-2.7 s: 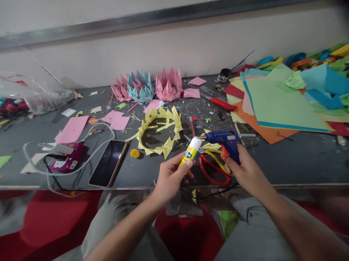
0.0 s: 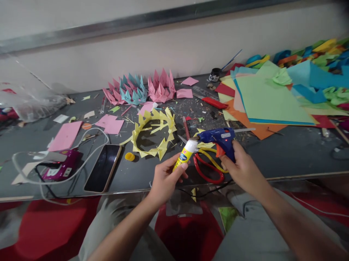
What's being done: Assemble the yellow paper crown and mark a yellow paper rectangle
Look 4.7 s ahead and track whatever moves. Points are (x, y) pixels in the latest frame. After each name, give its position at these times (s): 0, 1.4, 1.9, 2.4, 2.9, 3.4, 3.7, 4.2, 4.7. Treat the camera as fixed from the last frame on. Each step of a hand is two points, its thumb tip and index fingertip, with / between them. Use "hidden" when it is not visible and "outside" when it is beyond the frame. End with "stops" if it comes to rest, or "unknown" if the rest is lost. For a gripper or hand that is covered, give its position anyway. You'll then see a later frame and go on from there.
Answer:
blue hot glue gun: (220, 138) (220, 138) (221, 136) (217, 137) (217, 138) (217, 138) (216, 138) (213, 139) (212, 141)
left hand: (187, 163)/(187, 154) (184, 161)/(179, 150) (184, 160)/(186, 152) (179, 156)/(188, 158) (181, 158)/(190, 160) (185, 160)/(192, 161) (182, 159)/(189, 157) (189, 164)/(182, 160) (189, 164)/(181, 160)
right hand: (219, 153)/(221, 149) (219, 152)/(220, 146) (219, 152)/(221, 147) (215, 153)/(218, 147) (215, 152)/(217, 147) (215, 153)/(219, 149) (215, 153)/(218, 150) (213, 155)/(215, 150) (213, 155)/(215, 152)

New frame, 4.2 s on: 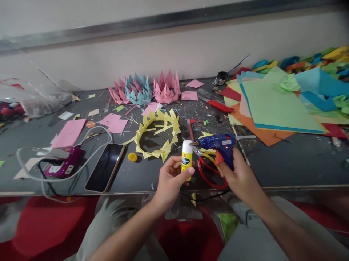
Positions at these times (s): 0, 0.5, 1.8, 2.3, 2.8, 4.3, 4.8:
yellow glue stick: (187, 160) (186, 160) (188, 160) (176, 157) (179, 169) (180, 153) (177, 152)
blue hot glue gun: (221, 144) (220, 145) (222, 145) (261, 125) (265, 127) (263, 132) (263, 132)
left hand: (194, 168)/(186, 163) (193, 167)/(185, 163) (193, 167)/(194, 160) (176, 160)/(183, 158) (180, 174)/(186, 170) (161, 163)/(161, 162) (157, 161)/(157, 163)
right hand: (218, 160)/(220, 154) (218, 160)/(220, 157) (218, 160)/(221, 158) (255, 138)/(259, 141) (262, 134)/(274, 128) (170, 162)/(174, 148) (168, 162)/(168, 149)

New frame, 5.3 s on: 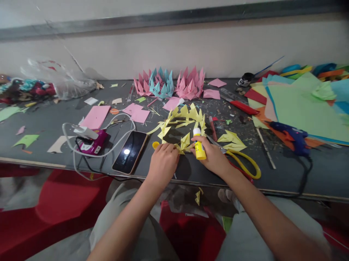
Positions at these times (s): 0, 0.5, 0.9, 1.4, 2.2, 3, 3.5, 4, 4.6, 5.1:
yellow glue stick: (199, 145) (217, 140) (187, 140) (183, 142) (188, 143) (226, 147) (203, 161) (213, 160) (204, 155) (193, 142)
red utility knife: (241, 106) (241, 106) (241, 106) (241, 106) (241, 106) (241, 106) (241, 106) (241, 106) (241, 106) (231, 101)
left hand: (177, 153)/(177, 156) (177, 153)/(178, 153) (177, 154)/(177, 155) (174, 155)/(177, 154) (176, 157)/(177, 157) (180, 143)/(181, 143) (216, 159)/(212, 161) (235, 161)/(222, 170) (219, 151)/(209, 168) (198, 144)/(191, 142)
right hand: (195, 150)/(191, 140) (205, 141)/(207, 131) (180, 144)/(183, 146) (176, 145)/(186, 150) (182, 143)/(187, 146) (238, 149)/(220, 134) (195, 174)/(193, 174) unknown

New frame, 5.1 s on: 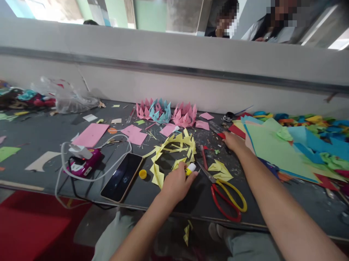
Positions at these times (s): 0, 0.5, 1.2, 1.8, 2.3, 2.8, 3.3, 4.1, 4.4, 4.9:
yellow glue stick: (189, 170) (192, 192) (189, 192) (188, 194) (181, 187) (189, 181) stops
red utility knife: (220, 134) (226, 200) (210, 213) (208, 211) (205, 204) (223, 203) (227, 222) (229, 237) (235, 238) (218, 202)
small white glue piece: hidden hidden hidden hidden hidden (206, 178) (205, 193) (204, 218) (207, 213) (211, 200)
left hand: (193, 172)/(187, 170) (190, 195)/(192, 190) (188, 196)/(190, 191) (189, 196)/(191, 192) (186, 186)/(184, 180) (190, 185)/(188, 174) (203, 200)/(202, 181) (206, 222)/(203, 219) (206, 216)/(208, 211) (214, 207)/(215, 194)
right hand: (224, 139)/(223, 135) (230, 215)/(224, 192) (214, 229)/(206, 205) (212, 224)/(205, 204) (215, 225)/(208, 204) (227, 211)/(222, 194) (235, 230)/(227, 210) (252, 250)/(231, 232) (253, 248)/(233, 231) (229, 216)/(222, 196)

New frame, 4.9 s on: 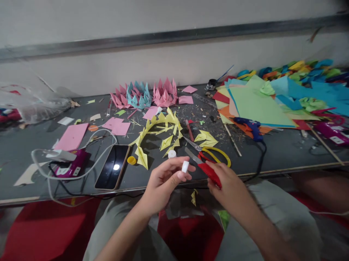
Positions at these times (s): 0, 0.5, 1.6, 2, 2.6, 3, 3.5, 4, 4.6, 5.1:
yellow glue stick: (172, 156) (172, 156) (172, 156) (172, 156) (172, 156) (175, 162) (175, 161) (178, 163) (197, 148) (185, 155)
red utility knife: (205, 167) (199, 166) (196, 165) stops
small white glue piece: (185, 167) (198, 175) hidden hidden hidden hidden hidden hidden hidden hidden
left hand: (185, 172)/(189, 161) (199, 174)/(201, 182) (204, 174)/(207, 181) (203, 175)/(207, 182) (171, 164)/(163, 154) (175, 158)/(173, 155) (169, 158)/(172, 151) (175, 164)/(173, 156) (154, 160)/(159, 155) (142, 166)/(152, 161)
right hand: (212, 176)/(205, 162) (206, 176)/(197, 162) (304, 107)/(316, 120) unknown

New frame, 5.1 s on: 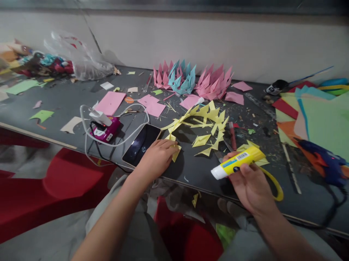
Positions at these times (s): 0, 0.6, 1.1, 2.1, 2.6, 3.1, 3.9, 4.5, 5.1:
yellow glue stick: (238, 162) (231, 166) (216, 158) (198, 149) (195, 150) (191, 150) (309, 162) (248, 129) (235, 124)
left hand: (172, 153)/(181, 152) (189, 165)/(199, 164) (188, 158)/(192, 159) (183, 153)/(191, 144) (184, 153)/(190, 147) (185, 153)/(189, 150) (178, 155)/(190, 150) (179, 151)/(184, 154) (181, 152)/(183, 155)
right hand: (241, 162)/(232, 157) (227, 169)/(225, 160) (210, 163)/(209, 156) (193, 155)/(196, 152) (190, 156)/(193, 153) (185, 157)/(190, 154) (309, 160)/(315, 161) (238, 132)/(256, 119) (219, 140)/(217, 134)

